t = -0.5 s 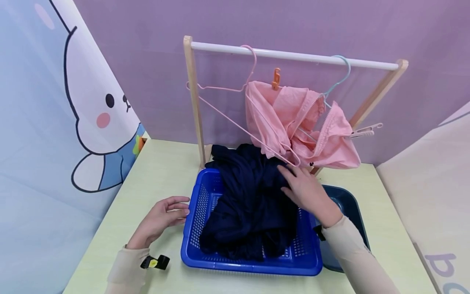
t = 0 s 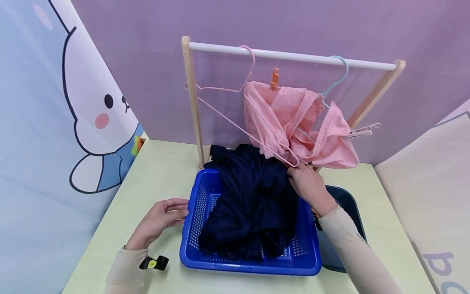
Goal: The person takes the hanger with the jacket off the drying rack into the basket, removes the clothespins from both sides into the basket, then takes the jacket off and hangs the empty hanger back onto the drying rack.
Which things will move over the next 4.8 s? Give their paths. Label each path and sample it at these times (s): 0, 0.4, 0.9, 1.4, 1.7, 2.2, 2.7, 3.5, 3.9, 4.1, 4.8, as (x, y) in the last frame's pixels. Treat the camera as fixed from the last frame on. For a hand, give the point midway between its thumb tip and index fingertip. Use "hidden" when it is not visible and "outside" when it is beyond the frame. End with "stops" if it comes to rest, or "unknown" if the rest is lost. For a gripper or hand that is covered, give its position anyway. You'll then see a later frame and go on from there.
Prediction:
right hand: (290, 178) (285, 179) (276, 200) (262, 236) (266, 231) (257, 191) (244, 165) (248, 168) (258, 197) (252, 224) (257, 208)

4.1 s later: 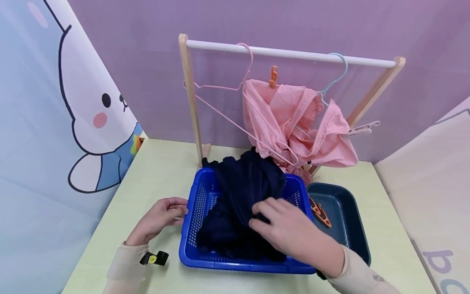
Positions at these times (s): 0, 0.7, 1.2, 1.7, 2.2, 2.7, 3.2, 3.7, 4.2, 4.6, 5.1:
right hand: (251, 223) (256, 207) (267, 174) (267, 175) (263, 218) (253, 234) (239, 185) (219, 172) (219, 168) (248, 181) (271, 205)

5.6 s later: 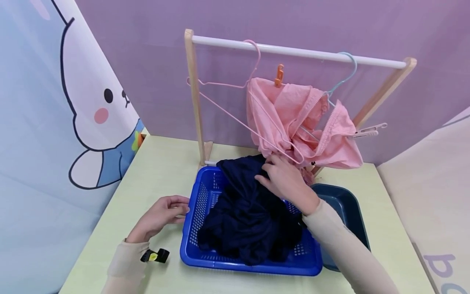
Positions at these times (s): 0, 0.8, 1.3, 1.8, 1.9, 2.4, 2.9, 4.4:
dark navy garment: (248, 212) (249, 213) (249, 213) (249, 216) (249, 218) (249, 223) (250, 223) (245, 223)
right hand: (259, 174) (260, 173) (271, 197) (280, 245) (281, 242) (275, 202) (275, 195) (237, 215)

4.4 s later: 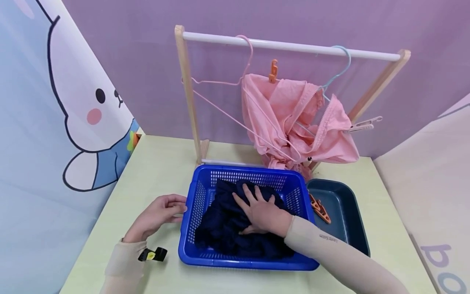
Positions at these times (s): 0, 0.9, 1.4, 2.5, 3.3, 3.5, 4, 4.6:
left hand: (185, 204) (185, 205) (185, 204) (185, 204) (185, 201) (187, 198) (202, 176) (242, 152)
right hand: (235, 213) (222, 227) unknown

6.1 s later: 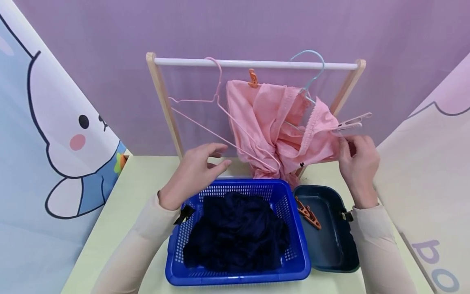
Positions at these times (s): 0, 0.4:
pink jacket: (281, 127) (291, 137)
light blue hanger: (306, 91) (320, 103)
pale pink clothespin: (352, 123) (376, 130)
orange clothespin: (253, 79) (260, 95)
left hand: (227, 155) (226, 143)
right hand: (343, 137) (365, 145)

